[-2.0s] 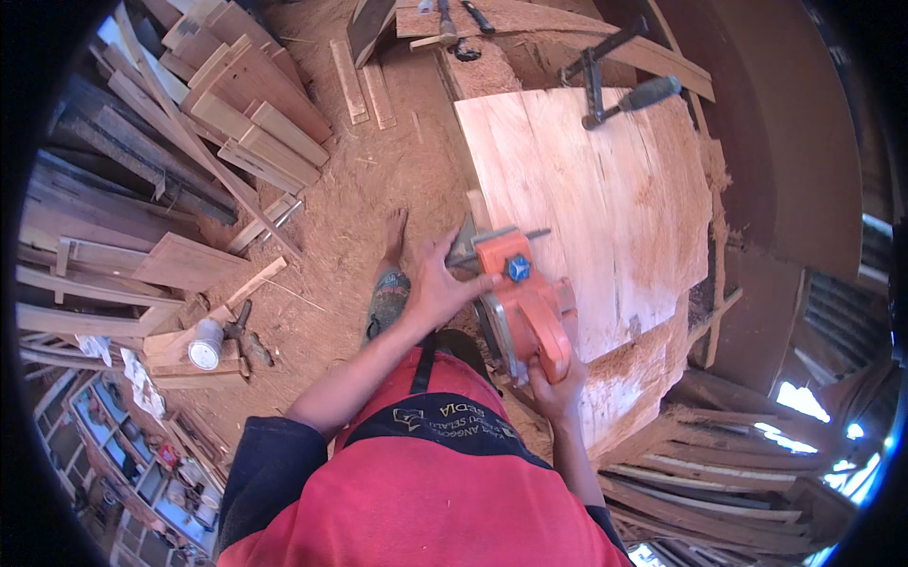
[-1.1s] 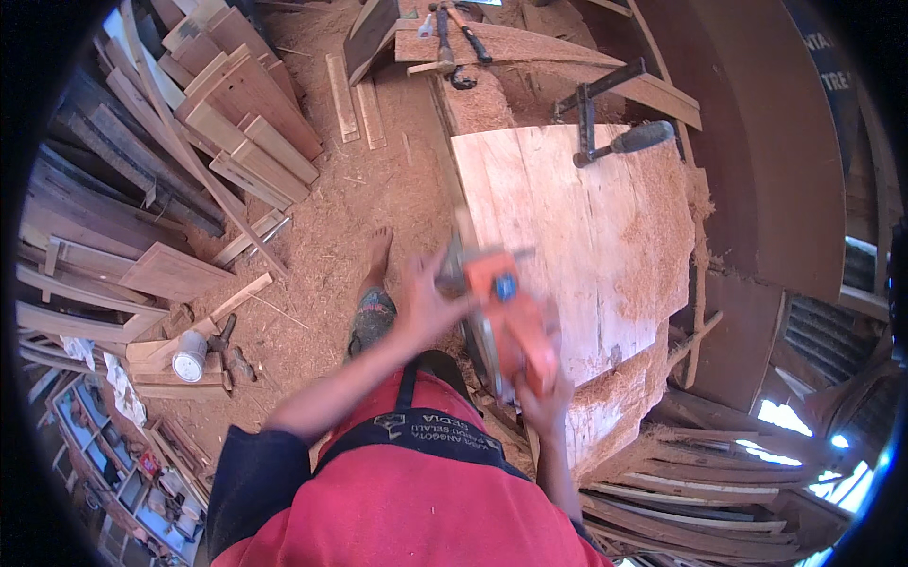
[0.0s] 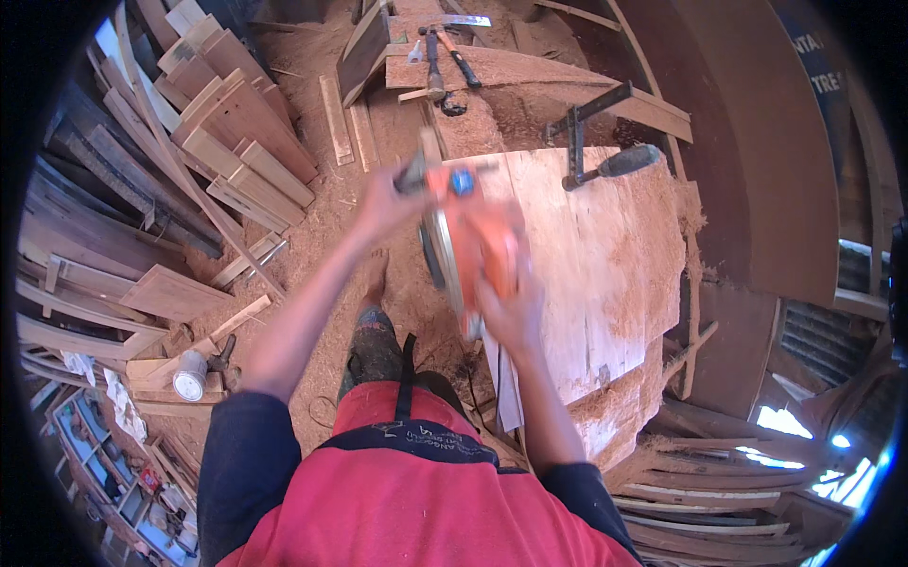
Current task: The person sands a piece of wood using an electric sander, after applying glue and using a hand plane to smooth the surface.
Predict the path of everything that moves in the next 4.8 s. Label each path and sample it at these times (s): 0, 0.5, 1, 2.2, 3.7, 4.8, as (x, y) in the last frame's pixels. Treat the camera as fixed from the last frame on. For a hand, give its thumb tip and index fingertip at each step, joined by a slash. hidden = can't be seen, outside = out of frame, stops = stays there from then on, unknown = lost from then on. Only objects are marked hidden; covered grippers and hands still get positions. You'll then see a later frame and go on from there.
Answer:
orange electric hand planer: (471, 238) (477, 276) (458, 199) (486, 310) (496, 359) (495, 347)
left hand: (444, 206)/(418, 170) (447, 240)/(416, 199) (432, 159)/(405, 135) (454, 286)/(420, 238) (468, 341)/(434, 286) (467, 327)/(430, 273)
right hand: (483, 277)/(493, 263) (487, 324)/(496, 316) (465, 234)/(481, 221) (492, 367)/(503, 356) (501, 415)/(510, 408) (502, 400)/(510, 393)

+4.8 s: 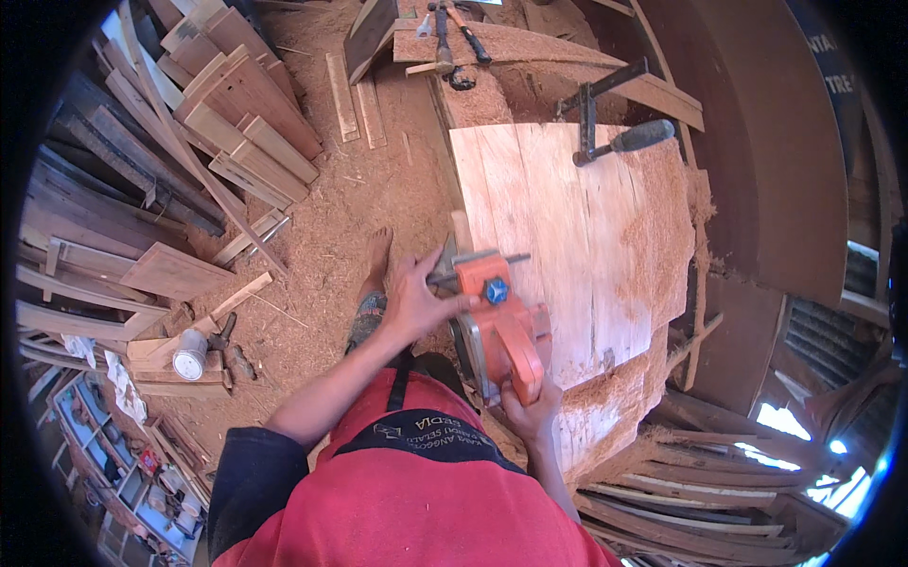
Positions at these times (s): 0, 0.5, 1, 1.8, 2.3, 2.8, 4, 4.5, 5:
orange electric hand planer: (501, 326) (455, 119) (487, 239) (491, 247) (477, 175) (516, 433) (515, 428) (485, 247) (514, 439)
left hand: (473, 304)/(436, 247) (430, 82)/(399, 67) (454, 211)/(421, 163) (459, 222)/(421, 174) (447, 132)/(420, 101) (494, 423)/(468, 371) (492, 417)/(467, 367) (455, 204)/(426, 166) (492, 425)/(467, 381)
right hand: (506, 382)/(514, 375) (465, 141)/(475, 134) (495, 302)/(503, 289) (499, 315)/(507, 302) (482, 207)/(493, 210) (520, 477)/(525, 471) (520, 473)/(526, 465) (497, 285)/(508, 274) (521, 477)/(526, 471)

